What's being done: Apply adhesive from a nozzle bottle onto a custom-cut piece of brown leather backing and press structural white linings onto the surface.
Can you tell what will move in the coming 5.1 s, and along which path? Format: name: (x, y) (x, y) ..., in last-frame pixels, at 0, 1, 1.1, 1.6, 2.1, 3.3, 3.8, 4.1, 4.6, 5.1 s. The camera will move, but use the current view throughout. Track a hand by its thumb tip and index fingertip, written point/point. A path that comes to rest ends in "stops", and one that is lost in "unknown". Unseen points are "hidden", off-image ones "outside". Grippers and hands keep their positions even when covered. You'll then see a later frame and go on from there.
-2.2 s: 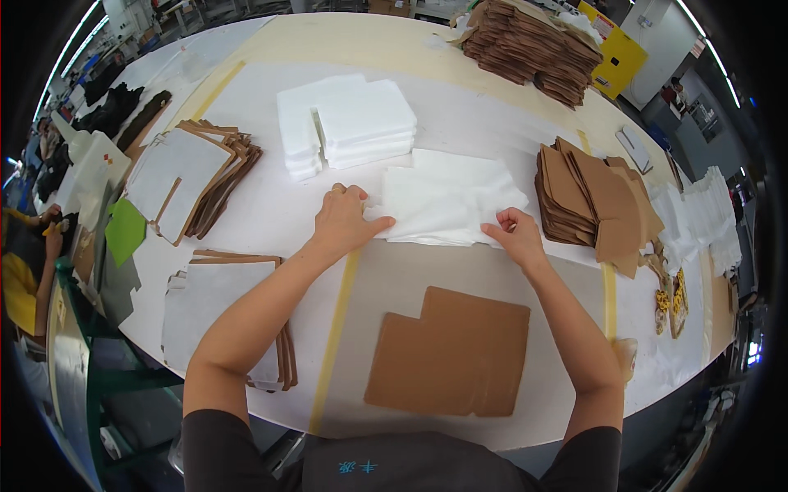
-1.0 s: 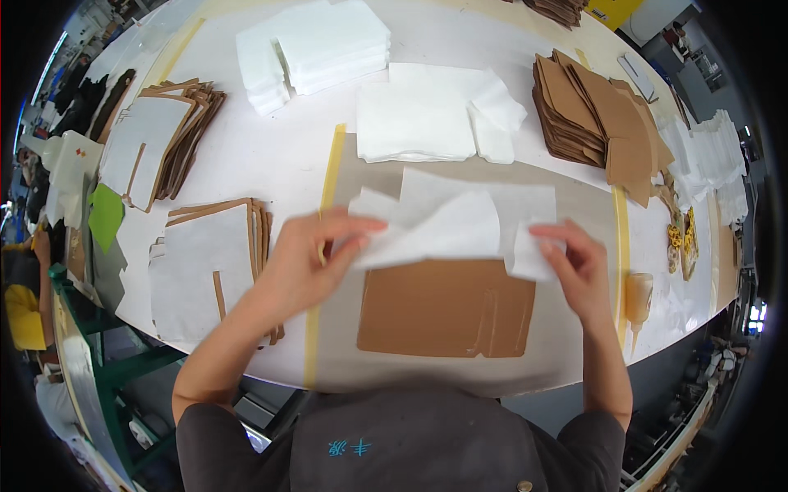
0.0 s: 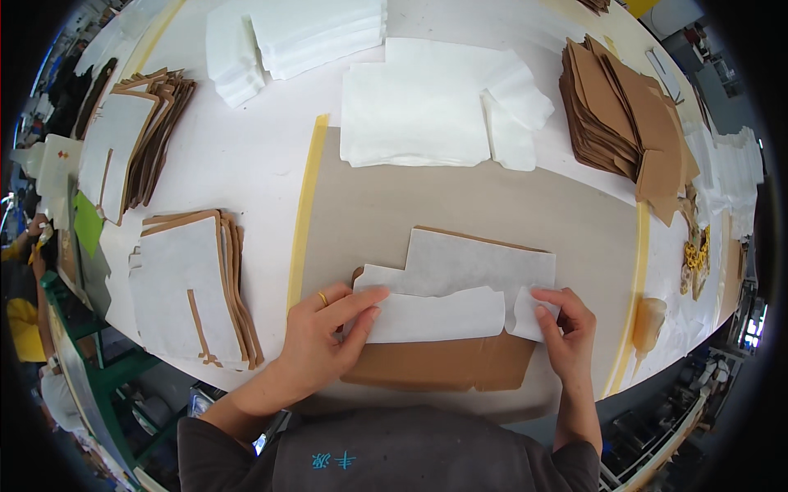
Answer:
white lining sheet with slit: (456, 288) (449, 292) (449, 294) (453, 292) (453, 292) (451, 293) (442, 276) (444, 277) (465, 312) (486, 308)
left hand: (367, 311)/(382, 291) (362, 317)/(368, 297) (361, 316)/(367, 298) (357, 314)/(367, 294) (358, 315)/(366, 297) (407, 327)/(421, 272) (503, 317)/(527, 280) (505, 301)/(524, 278) (499, 309)/(522, 300) (503, 324)/(523, 291)

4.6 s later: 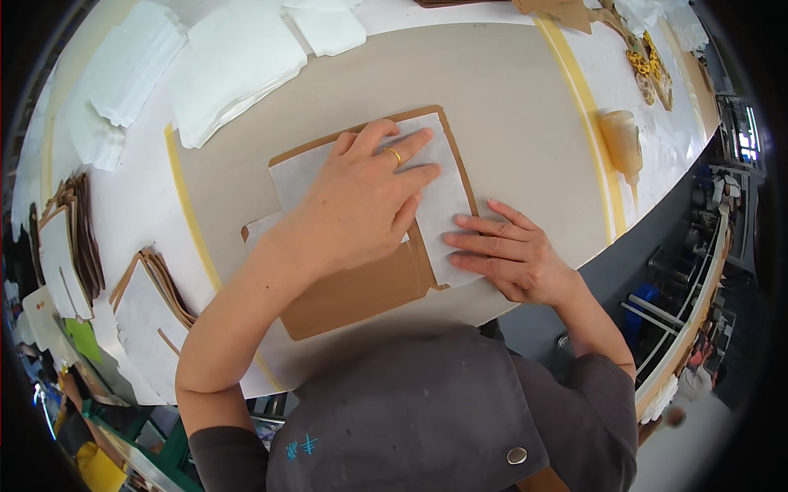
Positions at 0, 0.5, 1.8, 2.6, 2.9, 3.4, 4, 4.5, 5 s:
white lining sheet with slit: (394, 215) (406, 200) (354, 236) (372, 220) (376, 212) (269, 276) (156, 337) stops
single brown leather backing piece: (369, 240) (369, 240) (369, 240) (369, 240) (372, 215) (263, 279) (157, 333) stops
bunch of brown leather pieces: outside outside outside outside outside outside outside outside (389, 168)
left hand: (407, 193)/(431, 171) (415, 206)/(421, 161) (328, 282)/(297, 227) (323, 367)/(310, 326) (318, 239)/(278, 180) (208, 325)/(212, 312) (130, 344)/(110, 337) (262, 290)/(260, 249) (264, 169)/(254, 129)
right hand: (481, 266)/(460, 261) (521, 301)/(502, 280) (358, 278)/(316, 208) (493, 207)/(500, 148) (419, 115)/(413, 95) (294, 155)/(291, 123) outside outside (466, 317)/(437, 287)

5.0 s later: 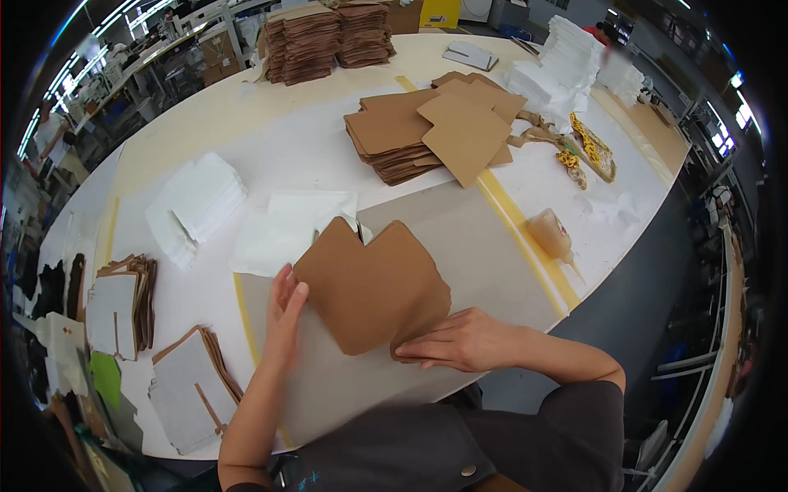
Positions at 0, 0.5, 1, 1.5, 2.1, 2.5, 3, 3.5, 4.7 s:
bunch of brown leather pieces: (372, 288) (386, 294) (408, 305) (382, 347) (392, 358) (405, 350) (394, 383) (397, 381) (386, 359)
left hand: (302, 282)/(293, 265) (371, 261)/(376, 235) (384, 256)/(390, 242) (322, 343)/(319, 332) (328, 355)/(331, 349) (340, 348)/(350, 338) (365, 394)/(370, 385) (353, 399)/(357, 374) (352, 315)/(363, 312)
right hand: (423, 370)/(402, 352) (435, 375)/(414, 359) (517, 300)/(508, 283) (468, 373)/(448, 350) (435, 298)/(426, 274) (462, 286)/(449, 281) (490, 348)/(484, 348) (521, 375)/(499, 367) (480, 356)/(479, 348)

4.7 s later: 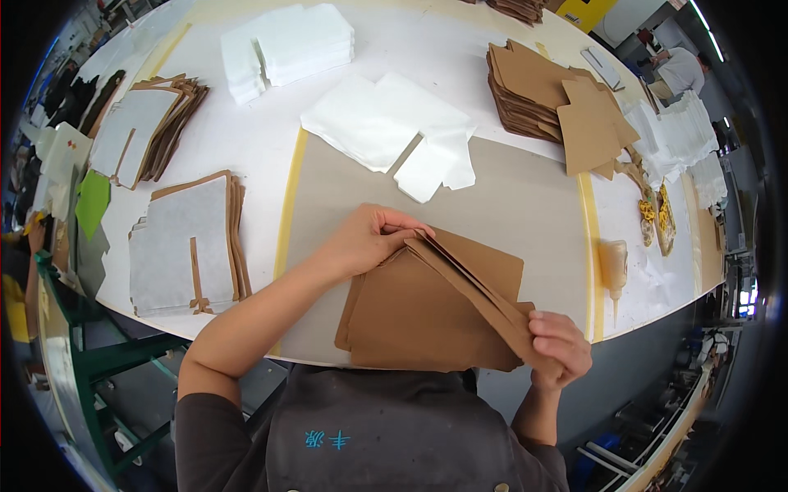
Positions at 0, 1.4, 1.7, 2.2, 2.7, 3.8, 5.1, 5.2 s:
bunch of brown leather pieces: (441, 300) (464, 313) (483, 296) (449, 316) (458, 312) (440, 302) (468, 260) (470, 260)
left hand: (417, 234)/(429, 236) (376, 321)/(420, 322) (429, 263)/(434, 231) (404, 289)/(396, 273) (419, 287)/(416, 247) (390, 249)/(379, 242) (359, 266)/(411, 226) (359, 260)/(409, 217)
right hand: (542, 341)/(545, 333) (504, 358)/(508, 340) (566, 302)/(573, 279) (514, 306)/(525, 286) (521, 305)/(536, 273) (508, 297)/(510, 283) (505, 286)/(506, 252) (507, 288)/(516, 241)

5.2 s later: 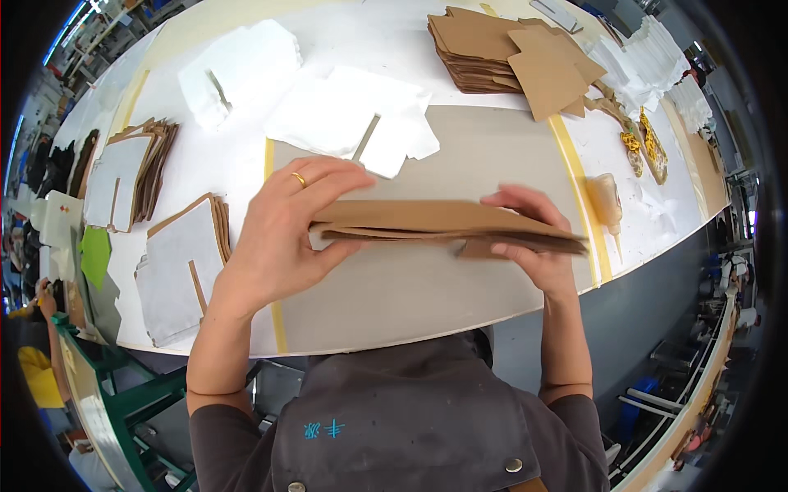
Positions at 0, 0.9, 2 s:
bunch of brown leather pieces: (441, 221) (418, 280) (408, 257)
left hand: (336, 244)/(369, 192) (338, 266)/(354, 245) (414, 256)/(403, 193)
right hand: (487, 242)/(486, 194) (493, 278)/(493, 252) (427, 246)/(422, 196)

